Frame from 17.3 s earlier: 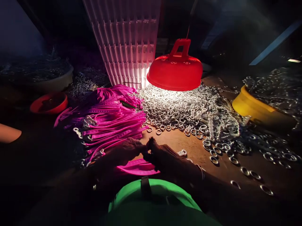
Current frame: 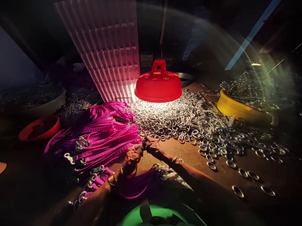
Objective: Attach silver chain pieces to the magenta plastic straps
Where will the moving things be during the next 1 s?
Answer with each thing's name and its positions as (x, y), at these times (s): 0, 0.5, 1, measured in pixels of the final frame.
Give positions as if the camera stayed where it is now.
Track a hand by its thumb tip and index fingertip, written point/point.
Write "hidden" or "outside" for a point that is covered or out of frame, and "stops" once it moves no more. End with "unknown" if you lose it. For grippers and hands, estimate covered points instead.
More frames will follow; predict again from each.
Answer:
magenta plastic strap: (134, 171) (123, 175) (148, 179)
silver chain piece: hidden (145, 156) (155, 184)
left hand: (145, 149)/(142, 152) (141, 156)/(137, 159) (153, 181)/(142, 193)

